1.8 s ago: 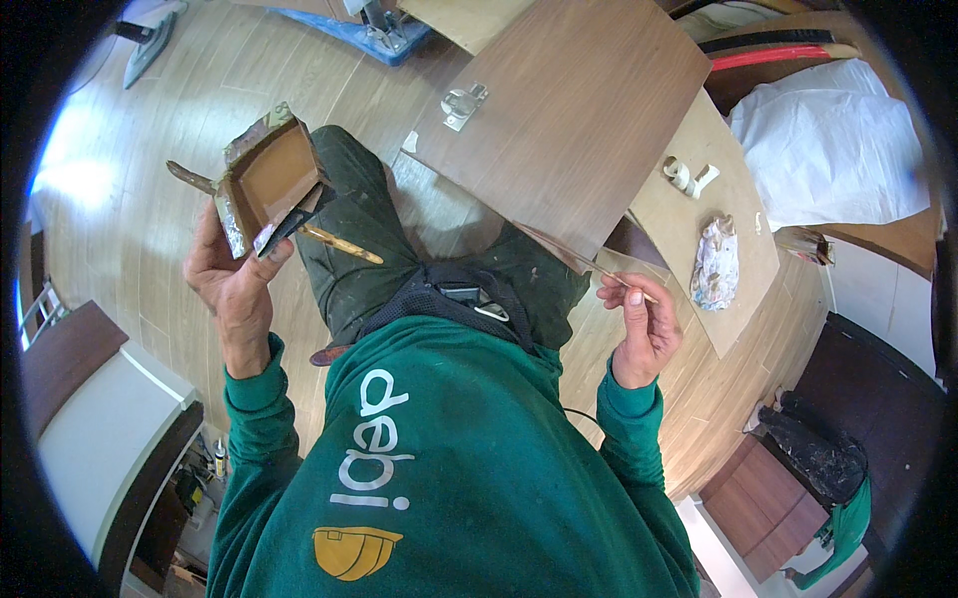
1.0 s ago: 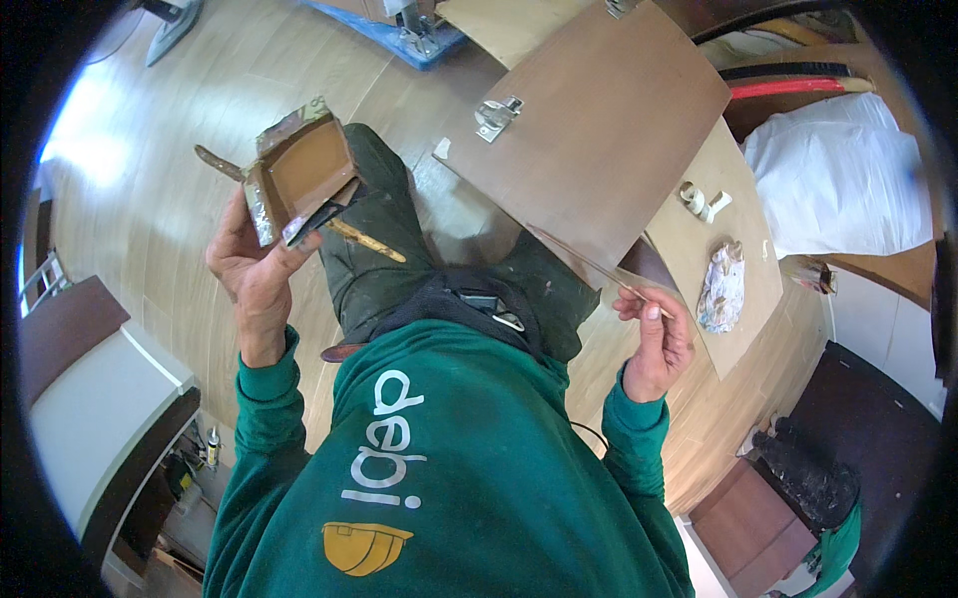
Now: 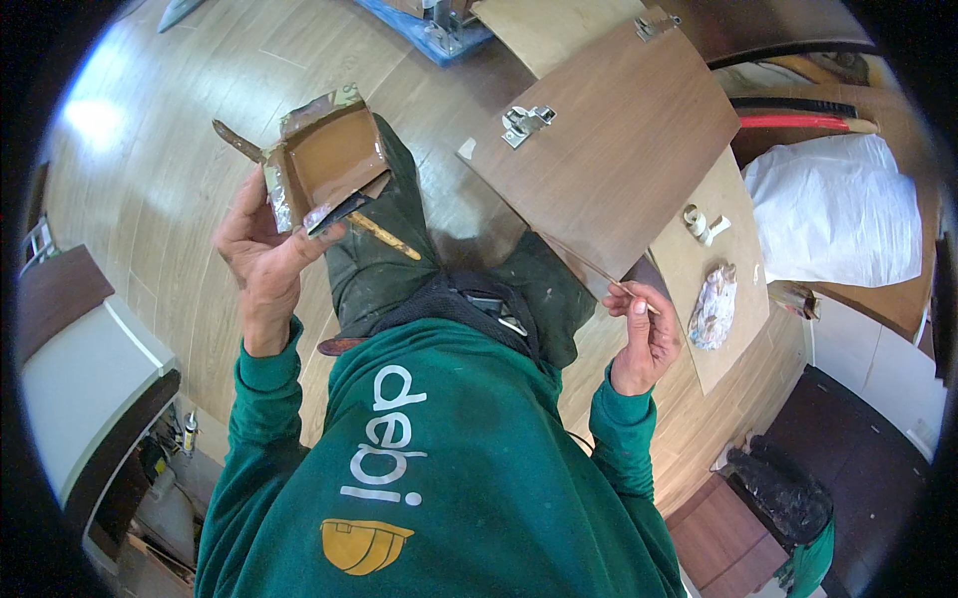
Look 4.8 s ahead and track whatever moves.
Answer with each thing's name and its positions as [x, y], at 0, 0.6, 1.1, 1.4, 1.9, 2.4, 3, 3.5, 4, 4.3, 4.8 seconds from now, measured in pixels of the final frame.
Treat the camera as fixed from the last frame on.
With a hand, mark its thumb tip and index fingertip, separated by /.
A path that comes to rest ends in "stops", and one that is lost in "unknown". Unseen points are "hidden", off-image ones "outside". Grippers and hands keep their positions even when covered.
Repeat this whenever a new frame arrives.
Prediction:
small square paint tray: [332, 160] [323, 163] [306, 164] [326, 128] [275, 161] [268, 166] [297, 96] [425, 87] [431, 136] [431, 142] [420, 129]
thin paintbrush: [596, 271] [584, 248] [653, 266] [692, 311] [540, 199] [546, 204] [660, 361] [621, 339] [623, 339] stops
paint-stained yellow-handled brush: [353, 217] [341, 220] [336, 217] [351, 192] [303, 220] [301, 212] [325, 158] [434, 191] [433, 222] [435, 219] [426, 206]
left hand: [336, 225]/[286, 151] [332, 229]/[274, 151] [307, 224]/[270, 158] [321, 193]/[284, 120] [292, 230]/[241, 149] [272, 222]/[237, 161] [277, 165]/[270, 83] [383, 216]/[395, 58] [400, 270]/[391, 98] [409, 268]/[383, 101] [397, 241]/[371, 97]
right hand: [644, 302]/[638, 287] [634, 274]/[625, 259] [698, 303]/[689, 289] [736, 367]/[728, 350] [586, 230]/[580, 213] [594, 233]/[589, 218] [698, 396]/[687, 384] [649, 369]/[640, 354] [650, 368]/[642, 355] [652, 364]/[643, 350] [656, 362]/[646, 348]

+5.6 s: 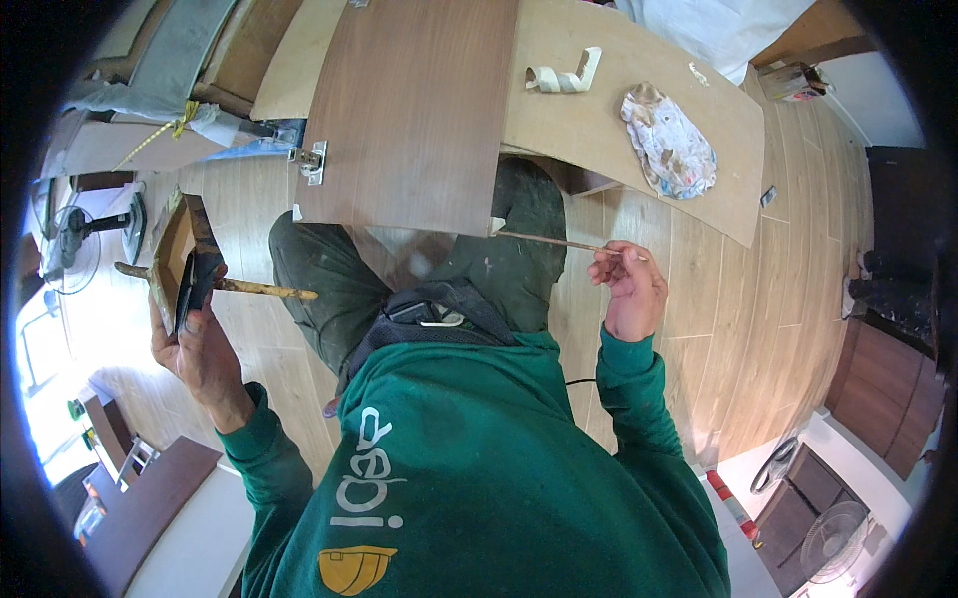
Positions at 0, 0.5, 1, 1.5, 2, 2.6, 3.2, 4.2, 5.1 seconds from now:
small square paint tray: [183, 260] [185, 263] [187, 264] [190, 254] [175, 245] [190, 190] [315, 158] [662, 72] [651, 59]
thin paintbrush: [572, 244] [568, 246] [570, 239] [603, 233] [677, 215] [315, 105] [405, 52] [698, 139] [545, 159]
paint-stained yellow-handled brush: [222, 284] [222, 286] [222, 286] [222, 281] [203, 272] [213, 251] [228, 138] [225, 290] [268, 244]
left hand: [186, 318]/[170, 260] [187, 319]/[170, 262] [187, 317]/[171, 261] [194, 307]/[169, 260] [181, 295]/[154, 252] [193, 254]/[160, 184] [296, 251]/[268, 117] [229, 285]/[239, 271] [281, 224]/[283, 201]
right hand: [634, 250]/[613, 244] [627, 251]/[608, 246] [629, 245]/[610, 240] [677, 247]/[656, 240] [778, 200]/[736, 190] [275, 139]/[291, 124] [332, 63]/[334, 76] [694, 75]/[693, 81] [518, 176]/[533, 178]

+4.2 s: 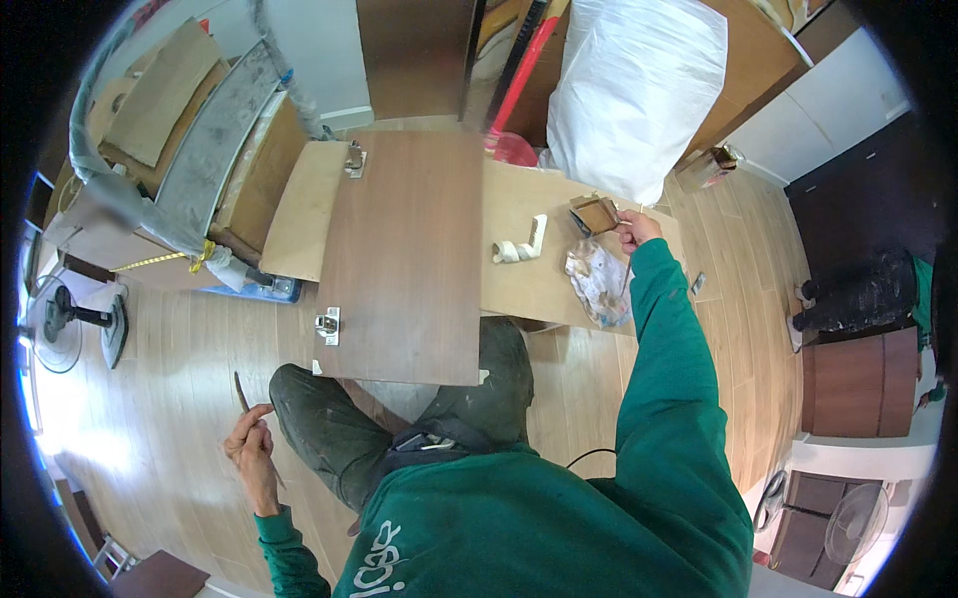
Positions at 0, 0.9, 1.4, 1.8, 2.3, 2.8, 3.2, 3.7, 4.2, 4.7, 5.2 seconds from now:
thin paintbrush: [627, 266] [515, 318] [510, 345] [472, 340] [490, 292] [464, 138] [480, 132] [564, 178] [629, 336] [540, 244] [536, 287]
paint-stained yellow-handled brush: [254, 428] [289, 390] [279, 388] [248, 352] [254, 367] [252, 367] [258, 359] [224, 353] [327, 385] [272, 292] [265, 267]
brown cabinet door with hinges: [404, 251] [404, 251] [383, 257] [371, 255] [373, 254] [374, 251] [393, 257] [413, 241] stops
left hand: [258, 424]/[267, 412] [302, 374]/[299, 352] [279, 356]/[282, 340] [245, 316]/[249, 307] [246, 326]/[253, 320] [244, 327]/[247, 322] [249, 317]/[256, 312] [226, 317]/[225, 305] [341, 350]/[341, 319] [291, 247]/[291, 222] [285, 226]/[284, 201]
right hand: [619, 212]/[619, 217] [497, 334]/[506, 332] [439, 364]/[460, 366] [420, 346]/[422, 316] [448, 291]/[450, 255] [459, 147]/[469, 142] [473, 150]/[486, 139] [519, 186]/[523, 179] [599, 328]/[598, 305] [510, 249]/[505, 227] [498, 302]/[479, 273]

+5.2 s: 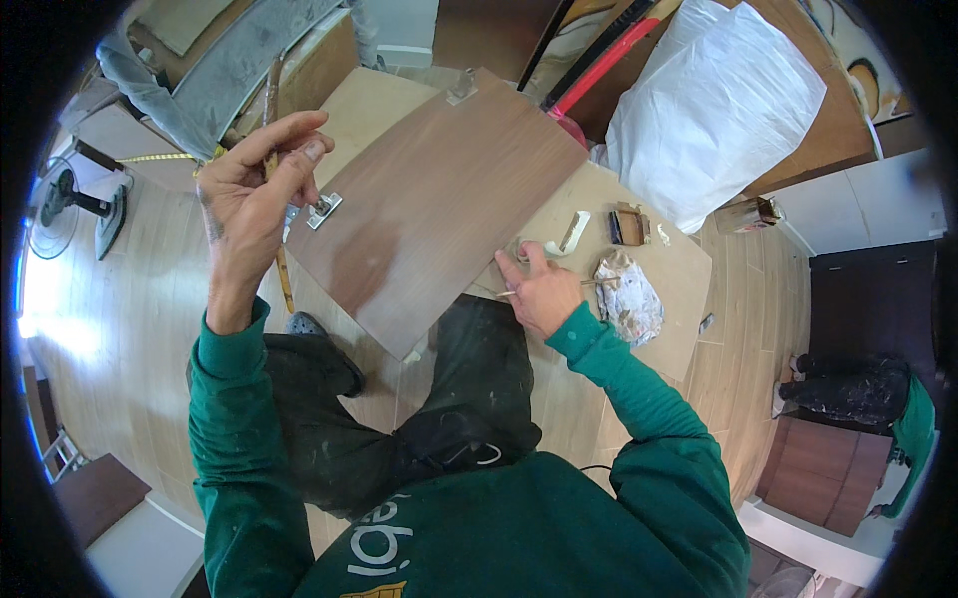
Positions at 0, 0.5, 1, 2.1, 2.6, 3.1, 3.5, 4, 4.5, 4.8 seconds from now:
thin paintbrush: [563, 286] [561, 277] [608, 261] [551, 329] [640, 291] [680, 273] [589, 242] [569, 210] [540, 249] [544, 248]
paint-stained yellow-handled brush: [274, 191] [273, 212] [263, 221] [400, 282] [342, 263] [205, 215] [187, 213] [168, 236] stops
curled strip of masking tape: [557, 244] [557, 244] [584, 224] [487, 297] [433, 274] [256, 197] [222, 176] [198, 201] stops
left hand: [310, 149]/[317, 119] [304, 173]/[309, 140] [295, 181]/[300, 148] [458, 297]/[463, 245] [379, 246]/[383, 222] [192, 163]/[216, 137] [167, 168]/[187, 140] [146, 192]/[165, 159] stops
right hand: [518, 290]/[507, 253] [520, 280]/[511, 248] [564, 254]/[567, 231] [518, 294]/[506, 252] [602, 285]/[604, 232] [711, 266]/[673, 264] [608, 198]/[605, 226] [555, 181]/[567, 206] [517, 225]/[536, 254] [522, 222]/[539, 255]

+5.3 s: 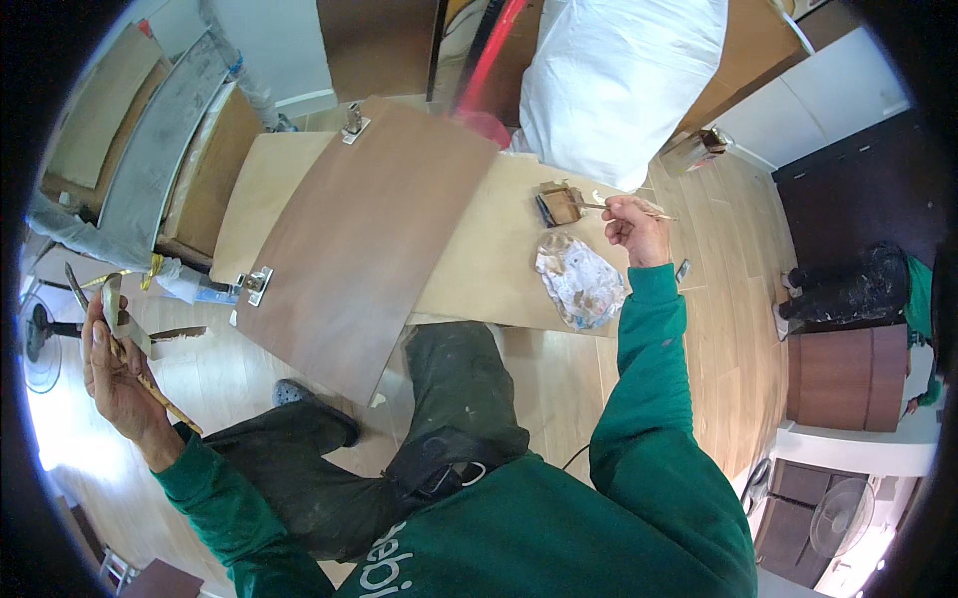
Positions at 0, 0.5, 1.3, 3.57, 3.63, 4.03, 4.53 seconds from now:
thin paintbrush: [617, 209] [598, 210] [614, 238] [514, 259] stops
right hand: [616, 199]/[607, 205] [596, 207]/[592, 207] [617, 232]/[610, 228] [527, 259]/[514, 250] [525, 259]/[513, 250] [521, 253]/[508, 244] [523, 251]/[510, 244]

